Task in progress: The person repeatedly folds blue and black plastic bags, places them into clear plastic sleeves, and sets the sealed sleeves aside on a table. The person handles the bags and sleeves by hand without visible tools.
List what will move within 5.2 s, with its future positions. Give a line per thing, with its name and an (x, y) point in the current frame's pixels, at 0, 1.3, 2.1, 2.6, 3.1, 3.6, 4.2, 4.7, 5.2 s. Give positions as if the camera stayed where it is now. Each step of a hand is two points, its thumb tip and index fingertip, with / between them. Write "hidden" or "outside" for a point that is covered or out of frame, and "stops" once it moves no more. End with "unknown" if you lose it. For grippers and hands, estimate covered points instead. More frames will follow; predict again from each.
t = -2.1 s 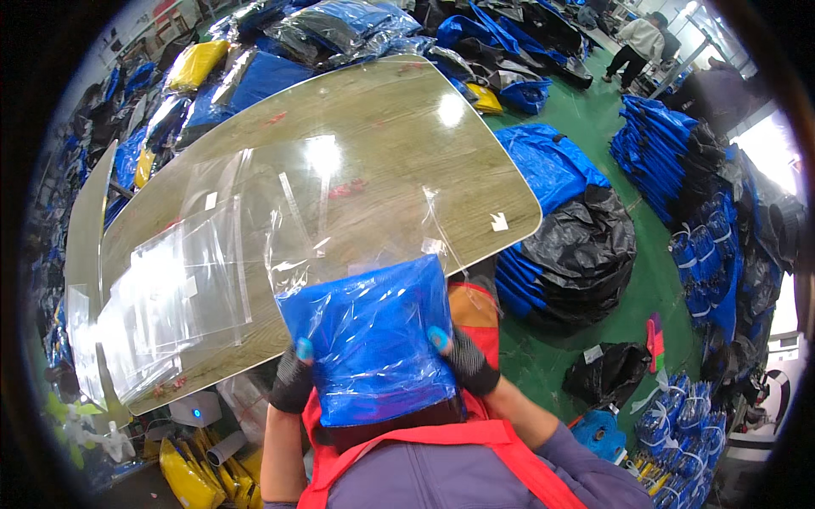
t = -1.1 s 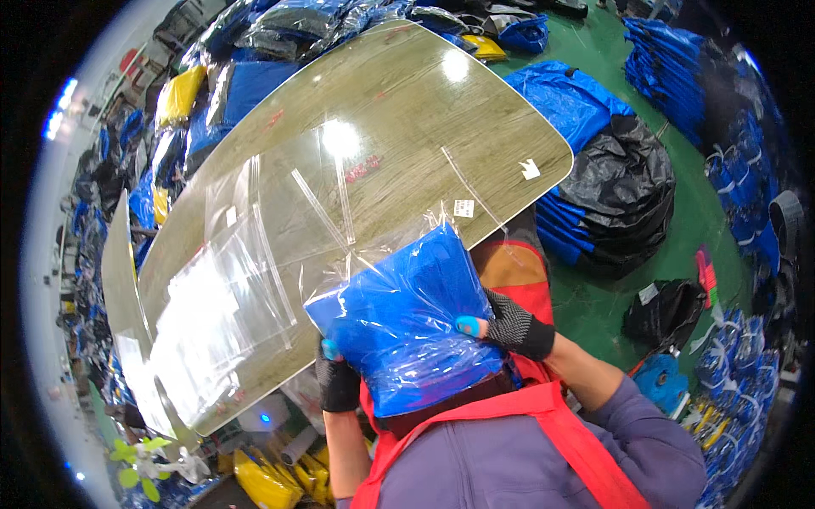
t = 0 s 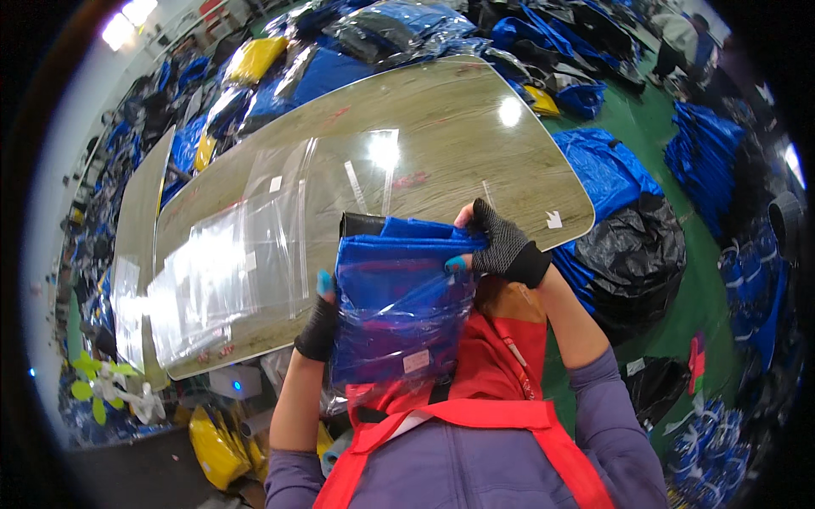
folded blue and black bag: (401, 299) (409, 324) (391, 313) (400, 304) (412, 317) (433, 326) (429, 322) (419, 317) (410, 317)
clear plastic sleeve: (397, 324) (404, 347) (391, 336) (400, 325) (413, 338) (432, 345) (429, 329) (418, 320) (410, 317)
left hand: (351, 283)/(360, 258) (376, 302)/(378, 292) (379, 299)/(361, 232) (351, 257)/(331, 227) (347, 266)/(344, 245) (398, 285)/(395, 252) (407, 269)/(406, 244) (394, 242)/(390, 237) (327, 258)/(333, 260)
right hand: (454, 266)/(456, 212) (450, 289)/(443, 221) (390, 286)/(366, 229) (457, 253)/(446, 220) (426, 267)/(433, 235) (431, 298)/(425, 230) (457, 263)/(451, 253) (441, 221)/(432, 220) (437, 218)/(437, 223)

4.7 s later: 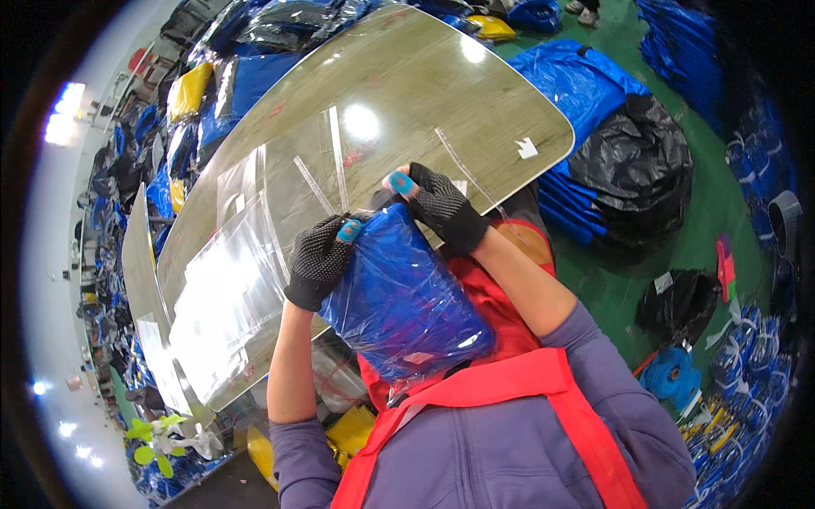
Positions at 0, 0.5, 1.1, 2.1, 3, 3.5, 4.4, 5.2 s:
folded blue and black bag: (401, 295) (415, 289) (442, 277) (410, 263) (431, 282) (432, 289) (424, 293) (397, 305)
clear plastic sleeve: (401, 299) (415, 289) (441, 274) (404, 247) (425, 267) (423, 270) (412, 268) (395, 299)
left hand: (351, 228)/(352, 222) (301, 261)/(310, 259) (315, 251)/(322, 254) (318, 249)/(314, 228) (329, 229)/(293, 209) (281, 219)/(302, 199) (270, 222)/(292, 211) (320, 266)/(297, 236)
right hand: (391, 190)/(386, 190) (388, 188)/(394, 191) (410, 169)/(417, 172) (408, 169)/(396, 171) (405, 166)/(404, 156) (322, 202)/(328, 195) (406, 142)/(404, 147) (421, 287)/(384, 247)

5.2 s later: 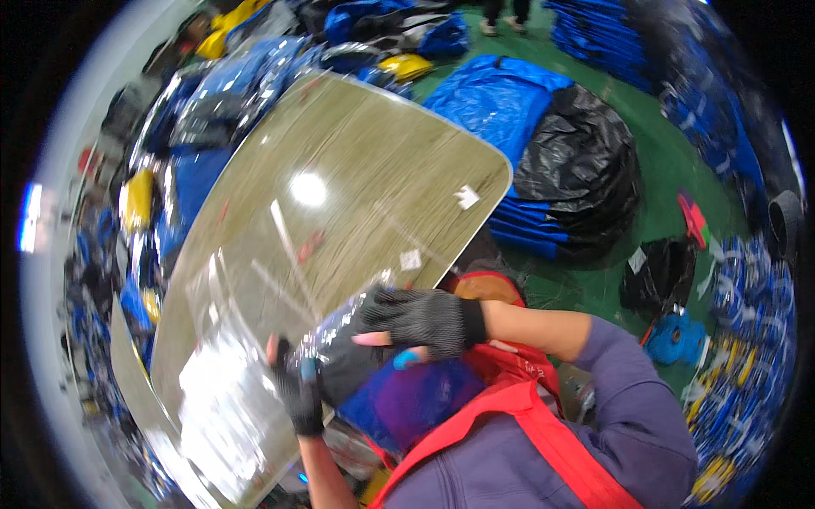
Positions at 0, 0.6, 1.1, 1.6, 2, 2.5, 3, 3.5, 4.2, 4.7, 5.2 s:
folded blue and black bag: (388, 372) (108, 135) (136, 149) stops
clear plastic sleeve: (385, 366) (108, 135) (136, 149) stops
large blue and black bag with straps: (537, 134) (533, 135) (535, 135) (534, 131) (528, 108) (520, 120) (503, 67) (570, 147) (337, 280) (310, 354) (303, 331)
left hand: (305, 365)/(275, 340) (192, 287)/(192, 278) (362, 340)/(345, 326) (383, 307)/(358, 288) (466, 269)/(456, 241) (447, 299)/(438, 269) (444, 287)/(436, 266) (246, 269)/(275, 239) (152, 438)/(145, 419) (276, 503)/(269, 497) (274, 390)/(259, 364)
right hand: (402, 366)/(358, 341) (492, 193)/(488, 187) (495, 211)/(497, 197) (490, 182)/(496, 186) (518, 94)/(515, 101) (526, 157)/(530, 157) (544, 20)/(537, 10) (748, 191)/(749, 155) (534, 114)/(519, 101) (405, 74)/(404, 86) (435, 111)/(470, 96)

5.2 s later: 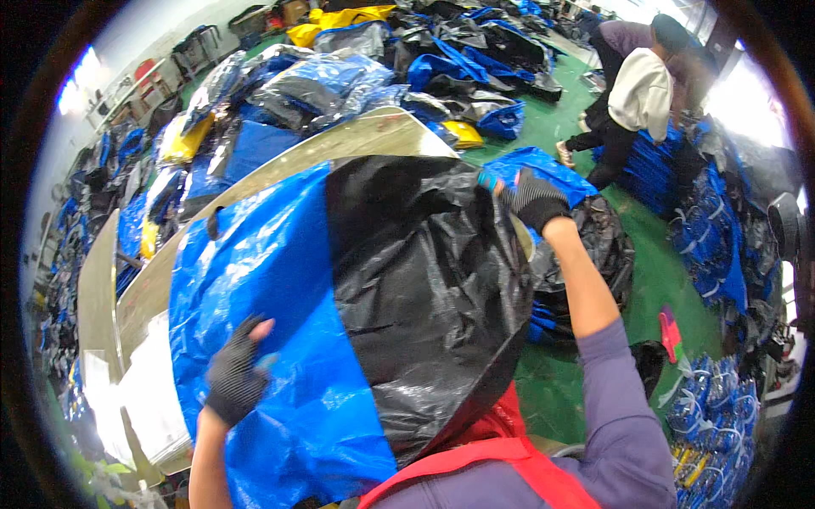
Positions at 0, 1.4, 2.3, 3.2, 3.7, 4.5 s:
large blue and black bag with straps: (341, 312) (343, 298) (355, 315) (361, 352) (383, 318) (345, 309)
left hand: (263, 364)/(259, 334) (432, 250)/(435, 239) (458, 313)/(452, 283) (234, 498)/(230, 495) (514, 408)/(513, 391) (160, 280)/(151, 287)
right hand: (493, 183)/(520, 181) (423, 227)/(430, 218) (438, 222)/(440, 184) (443, 195)/(440, 180) (414, 176)/(419, 163) (421, 210)/(411, 194)

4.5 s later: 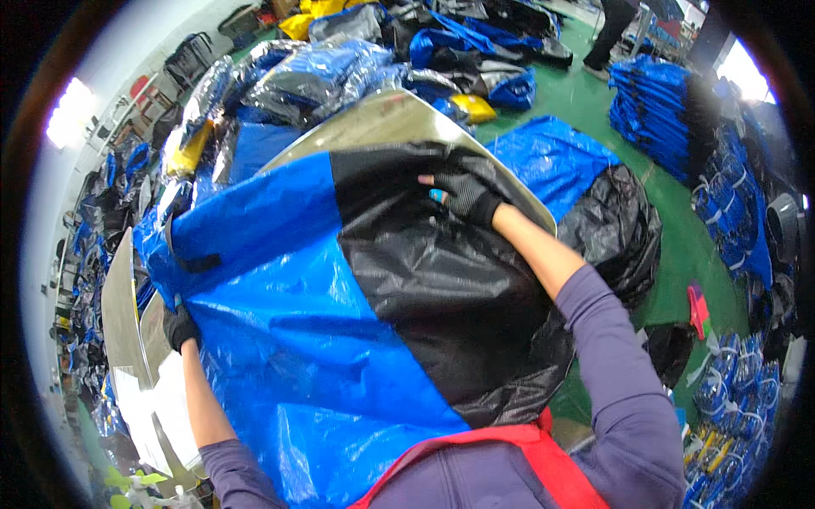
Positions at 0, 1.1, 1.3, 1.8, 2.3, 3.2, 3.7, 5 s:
large blue and black bag with straps: (363, 305) (390, 299) (381, 280) (399, 297) (413, 304) (432, 311) (404, 301) (407, 281)
left hand: (177, 294)/(170, 302) (402, 290)/(387, 244) (352, 268)/(332, 231) (297, 283)/(292, 271) (203, 337)/(207, 331) (412, 291)/(409, 251) (393, 244)/(371, 207) (233, 394)/(222, 395)
right hand: (432, 198)/(420, 181) (375, 191)/(354, 134) (371, 144)/(377, 113) (422, 229)/(402, 223) (430, 220)/(432, 189) (487, 181)/(511, 161) (457, 195)/(436, 159) (469, 239)/(475, 230)

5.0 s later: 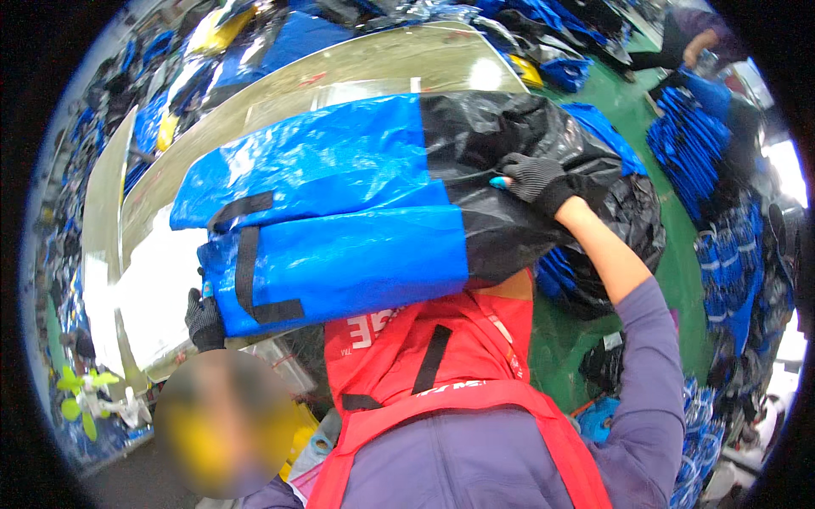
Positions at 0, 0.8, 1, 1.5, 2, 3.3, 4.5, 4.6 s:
large blue and black bag with straps: (427, 204) (424, 192) (428, 197) (445, 207) (424, 194) (446, 197) (374, 223) (367, 224)
left hand: (205, 288)/(193, 289) (417, 202)/(418, 143) (420, 218)/(422, 168) (435, 199)/(445, 164) (402, 232)/(413, 213) (460, 221)/(456, 158) (388, 223)/(383, 185) (392, 232)/(385, 190)
right hand: (500, 182)/(507, 176) (493, 184)/(502, 153) (537, 164)/(540, 127) (525, 255)/(518, 239) (478, 146)/(494, 139) (566, 151)/(561, 151) (394, 220)/(398, 162) (386, 196)/(404, 135)

